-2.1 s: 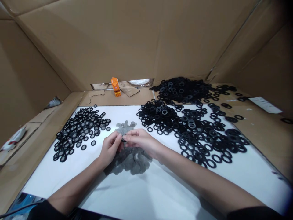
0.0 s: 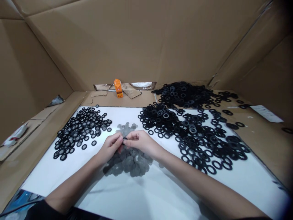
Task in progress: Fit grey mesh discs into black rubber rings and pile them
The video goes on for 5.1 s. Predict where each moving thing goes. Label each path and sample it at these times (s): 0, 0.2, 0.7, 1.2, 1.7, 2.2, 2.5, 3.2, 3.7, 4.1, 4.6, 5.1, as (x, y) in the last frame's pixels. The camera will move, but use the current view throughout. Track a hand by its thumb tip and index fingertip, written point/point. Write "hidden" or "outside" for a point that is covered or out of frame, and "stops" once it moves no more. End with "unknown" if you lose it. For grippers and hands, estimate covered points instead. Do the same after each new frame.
left hand: (123, 136)/(121, 147) (122, 138)/(119, 148) (122, 138)/(117, 149) (122, 138)/(119, 147) (120, 133)/(119, 143) (125, 140)/(125, 134) (125, 140)/(124, 136) (125, 136)/(123, 147) (125, 139)/(121, 148) (123, 137)/(119, 145) (126, 144)/(125, 136) (126, 143)/(123, 139)
right hand: (122, 142)/(126, 146) (123, 142)/(127, 146) (124, 142)/(127, 145) (123, 142)/(124, 145) (124, 135)/(123, 138) (126, 134)/(126, 139) (126, 135)/(126, 139) (125, 139)/(126, 142) (126, 142)/(128, 145) (123, 140)/(125, 146) (124, 137)/(128, 146) (124, 137)/(127, 145)

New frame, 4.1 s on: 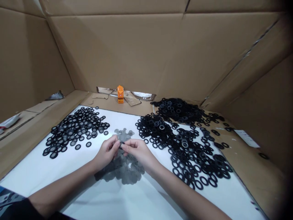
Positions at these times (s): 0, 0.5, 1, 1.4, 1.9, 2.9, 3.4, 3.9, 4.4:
black rubber ring with grey mesh: (121, 145) (121, 145) (120, 143) (121, 143) (97, 122) (98, 123) (98, 123) (110, 128) (120, 140)
black rubber ring: hidden hidden hidden hidden (150, 137) (141, 132) hidden hidden hidden
left hand: (120, 141)/(115, 149) (123, 148)/(123, 140) (123, 147)/(120, 143) (123, 147)/(121, 142) (98, 124)/(98, 118) (123, 149)/(126, 151) (97, 123)/(100, 122) (109, 125)/(108, 127) (119, 137)/(116, 141)
right hand: (121, 144)/(122, 150) (123, 142)/(124, 151) (123, 141)/(124, 150) (124, 140)/(123, 147) (149, 137)/(150, 129) (141, 135)/(141, 134) (142, 135)/(136, 136) (139, 136)/(132, 137) (124, 142)/(123, 140)

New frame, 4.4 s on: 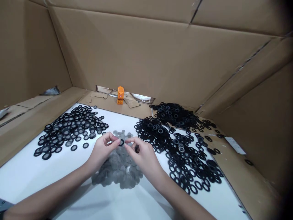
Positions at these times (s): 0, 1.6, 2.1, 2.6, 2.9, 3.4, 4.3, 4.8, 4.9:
black rubber ring with grey mesh: (121, 142) (119, 141) (108, 130) hidden hidden hidden hidden hidden hidden
black rubber ring: hidden hidden hidden hidden hidden (132, 141) (128, 144) stops
left hand: (120, 140)/(117, 143) (119, 140)/(117, 140) (109, 129)/(106, 130) (113, 134)/(108, 130) (122, 151)/(118, 149) (122, 143)/(118, 146) (124, 145)/(120, 151) (124, 146)/(123, 147) (125, 146)/(123, 149)

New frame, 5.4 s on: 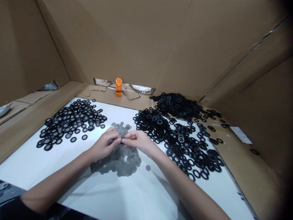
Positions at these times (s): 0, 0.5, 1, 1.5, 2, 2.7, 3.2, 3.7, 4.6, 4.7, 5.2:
left hand: (122, 138)/(117, 146) (119, 136)/(114, 146) (118, 136)/(114, 145) (118, 138)/(115, 146) (117, 135)/(114, 145) (118, 136)/(114, 146) (115, 136)/(114, 145) (118, 138)/(113, 146) (118, 136)/(112, 145) (118, 137)/(111, 145) (120, 138)/(113, 146)
right hand: (121, 141)/(123, 141) (119, 136)/(120, 140) (118, 138)/(121, 141) (118, 142)/(121, 143) (117, 143)/(120, 141) (118, 138)/(118, 142) (118, 140)/(119, 143) (119, 143)/(120, 145) (117, 142)/(121, 145) (118, 142)/(121, 144) (120, 145)/(121, 147)

